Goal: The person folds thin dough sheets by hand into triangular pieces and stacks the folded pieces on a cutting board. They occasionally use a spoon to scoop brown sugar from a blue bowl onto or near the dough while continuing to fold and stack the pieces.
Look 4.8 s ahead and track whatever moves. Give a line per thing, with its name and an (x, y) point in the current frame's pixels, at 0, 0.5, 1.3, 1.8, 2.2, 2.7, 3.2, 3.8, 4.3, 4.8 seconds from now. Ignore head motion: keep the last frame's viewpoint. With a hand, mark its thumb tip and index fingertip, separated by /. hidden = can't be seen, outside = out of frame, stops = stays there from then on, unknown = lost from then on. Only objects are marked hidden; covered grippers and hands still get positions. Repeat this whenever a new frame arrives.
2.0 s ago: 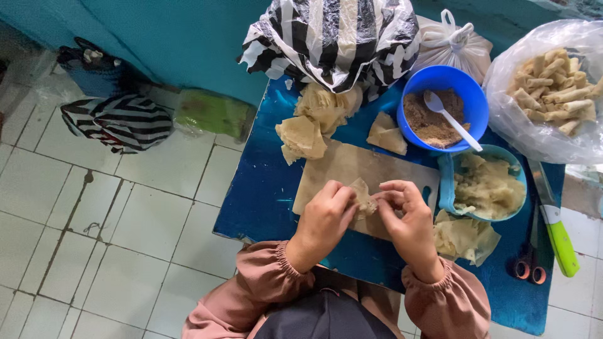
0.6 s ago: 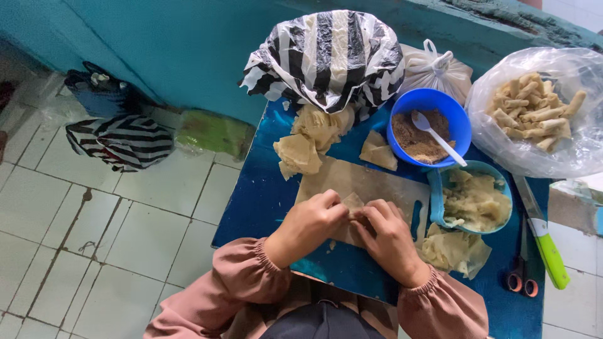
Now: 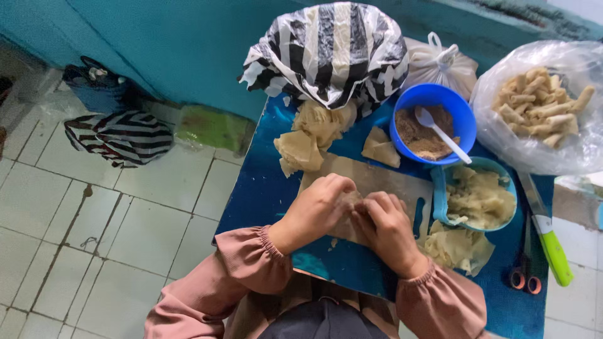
small rolled dough wrapper: (353, 201) (357, 201) (375, 176) hidden hidden hidden hidden hidden hidden hidden
stack of thin dough sheets: (299, 152) (299, 152) (299, 152) (299, 152) (294, 145) (308, 133) (312, 133) (314, 142) (312, 142) (294, 146)
small torn dough sheet: hidden hidden hidden hidden hidden hidden (367, 104) (370, 123) stops
triangular dough sheet: hidden hidden hidden hidden hidden hidden hidden hidden (377, 128) (336, 145)
left hand: (345, 205)/(350, 191) (343, 222)/(350, 200) (317, 200)/(313, 167) (292, 180)/(286, 164) (272, 152)/(270, 142) (308, 138)/(296, 116) (308, 120)/(309, 111) (311, 125)/(319, 122) (307, 137)/(307, 108) (335, 145)/(347, 145)
right hand: (356, 214)/(359, 205) (364, 219)/(361, 206) (385, 185)/(385, 176) (472, 144)/(473, 135) (302, 137)/(306, 132) (322, 117)/(318, 119) (393, 100)/(385, 105) (329, 136)/(331, 126) (383, 122)/(374, 117) (341, 175)/(343, 159)

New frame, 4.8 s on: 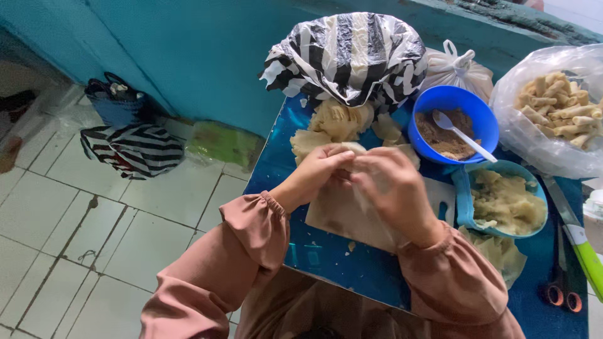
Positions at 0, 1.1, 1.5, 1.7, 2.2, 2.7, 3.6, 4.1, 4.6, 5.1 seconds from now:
stack of thin dough sheets: (310, 144) (310, 144) (310, 144) (310, 144) (310, 144) (322, 147) (293, 179) (270, 189) (287, 198) (288, 198)
triangular dough sheet: (351, 151) (354, 176) (360, 170) (360, 175) (365, 176) (348, 173) (354, 169) stops
folded dough sheet: hidden hidden hidden hidden hidden hidden hidden hidden (319, 177) (291, 168)
left hand: (350, 152)/(362, 154) (341, 178)/(332, 185) (355, 156)/(369, 169) (357, 165)/(366, 165) (354, 173)/(354, 175) (318, 164)/(320, 146) (288, 186)/(297, 178) (269, 201)/(270, 176) (277, 210)/(282, 183) (276, 213)/(283, 189)
right hand: (359, 177)/(361, 160) (366, 178)/(369, 175) (369, 173)/(372, 161) (390, 163)/(388, 154) (375, 168)/(380, 158) (363, 167)/(361, 160) (297, 201)/(299, 193) (301, 191)/(294, 179) (333, 172)/(325, 173) (305, 186)/(296, 165)

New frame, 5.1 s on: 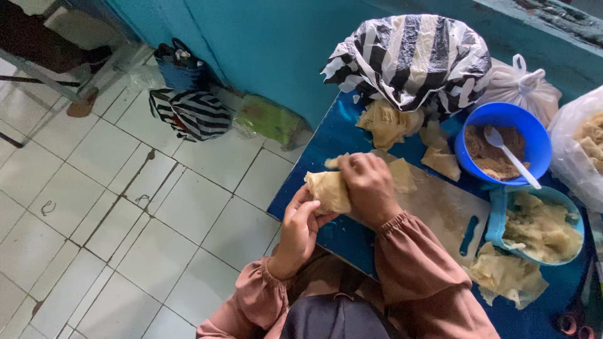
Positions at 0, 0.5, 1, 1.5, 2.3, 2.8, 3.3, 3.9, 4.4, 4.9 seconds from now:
stack of thin dough sheets: (329, 191) (331, 195) (338, 196) (342, 201) (351, 231) (381, 249) (387, 255) (381, 245) (356, 239) (365, 247)
folded dough sheet: (335, 163) (346, 172) stops
triangular dough sheet: hidden hidden hidden hidden hidden hidden hidden hidden (426, 245) (397, 245)
left hand: (315, 201)/(323, 180) (327, 208)/(333, 186) (336, 209)/(331, 182) (340, 207)/(344, 194) (354, 211)/(368, 211) (367, 225)/(390, 216) (388, 256)/(397, 228) (372, 237)/(387, 221) (350, 230)/(360, 213) (377, 244)/(385, 238)
right hand: (345, 181)/(340, 160) (337, 194)/(339, 187) (340, 213)/(349, 195) (347, 206)/(353, 200) (369, 226)/(373, 223) (465, 280)/(489, 260) (403, 268)/(398, 258) (388, 258)/(392, 248) (445, 252)/(435, 236) (415, 253)/(416, 236)

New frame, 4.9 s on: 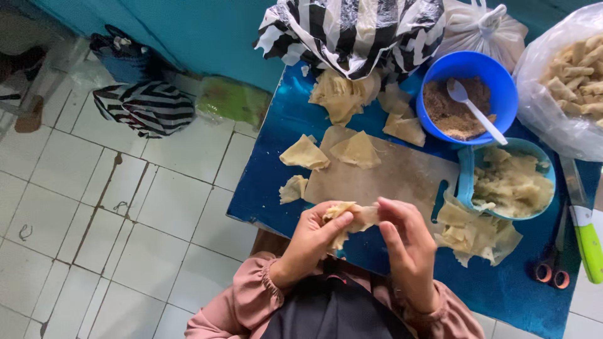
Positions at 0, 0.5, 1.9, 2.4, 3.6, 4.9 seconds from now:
stack of thin dough sheets: (337, 221) (330, 215) (338, 154) (324, 167) (340, 173) (328, 217)
triangular dough sheet: (366, 217) (361, 211) (359, 145) (355, 144) (360, 145) (360, 145)
left hand: (348, 217)/(356, 210) (345, 204)/(347, 201) (345, 153)/(341, 148) (315, 141)/(330, 136) (331, 184)/(343, 155) (346, 192)/(354, 186)
right hand: (384, 222)/(383, 204) (377, 210)/(378, 206) (363, 146)/(374, 130) (362, 143)/(360, 140) (351, 170)/(346, 171) (370, 187)/(366, 183)

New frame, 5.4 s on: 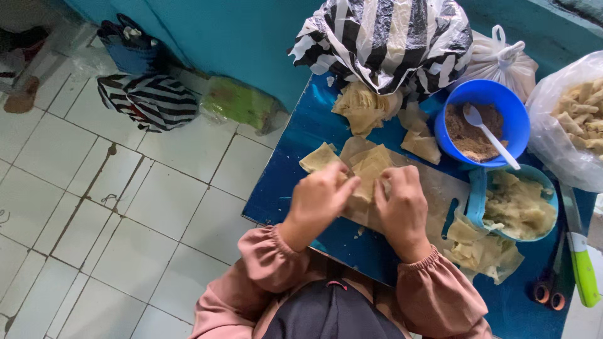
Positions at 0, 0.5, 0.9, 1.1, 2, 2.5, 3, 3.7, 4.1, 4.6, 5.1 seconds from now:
stack of thin dough sheets: (339, 181) (342, 196) (341, 202) (342, 195) (336, 191) (327, 193) (333, 227) (334, 210) (334, 200) (346, 193) (355, 203)
triangular dough sheet: hidden hidden hidden hidden hidden (364, 191) (353, 211) (369, 194) stops
left hand: (354, 180)/(343, 173) (326, 191)/(340, 167) (327, 190)/(333, 162) (336, 191)/(335, 160) (330, 195)/(332, 161) (319, 192)/(319, 162) (350, 205)/(356, 200) (359, 196)/(354, 193) (317, 186)/(328, 168) (333, 203)/(337, 171) (349, 214)/(350, 182)
right hand: (379, 180)/(384, 174) (336, 207)/(342, 196) (356, 204)/(354, 205) (358, 201)/(354, 203) (341, 215)/(346, 202) (390, 193)/(380, 179) (369, 223)/(371, 212) (380, 190)/(383, 183) (374, 194)/(375, 189) (344, 210)/(351, 200) (361, 206)/(360, 204)

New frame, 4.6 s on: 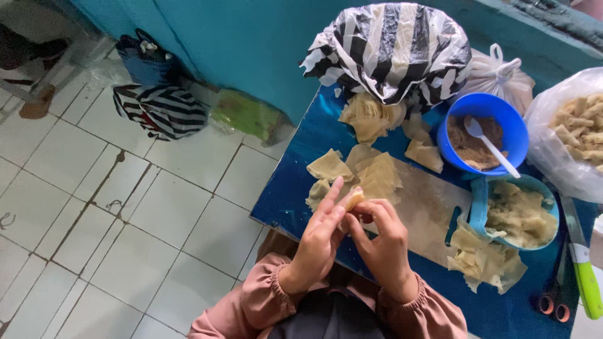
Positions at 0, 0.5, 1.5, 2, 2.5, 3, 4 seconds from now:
stack of thin dough sheets: (351, 201) (360, 211) (370, 235) (364, 235) (355, 229) (362, 228) (326, 255)
left hand: (338, 209)/(342, 179) (354, 221)/(355, 190) (367, 237)/(363, 235) (364, 236)/(363, 233) (366, 239)/(364, 233) (365, 238)/(362, 232) (339, 218)/(350, 225)
right hand: (349, 217)/(356, 207) (366, 213)/(364, 212) (390, 233)/(383, 231) (370, 245)/(372, 238) (373, 240)/(372, 240) (373, 242)/(372, 241) (406, 230)/(413, 226)

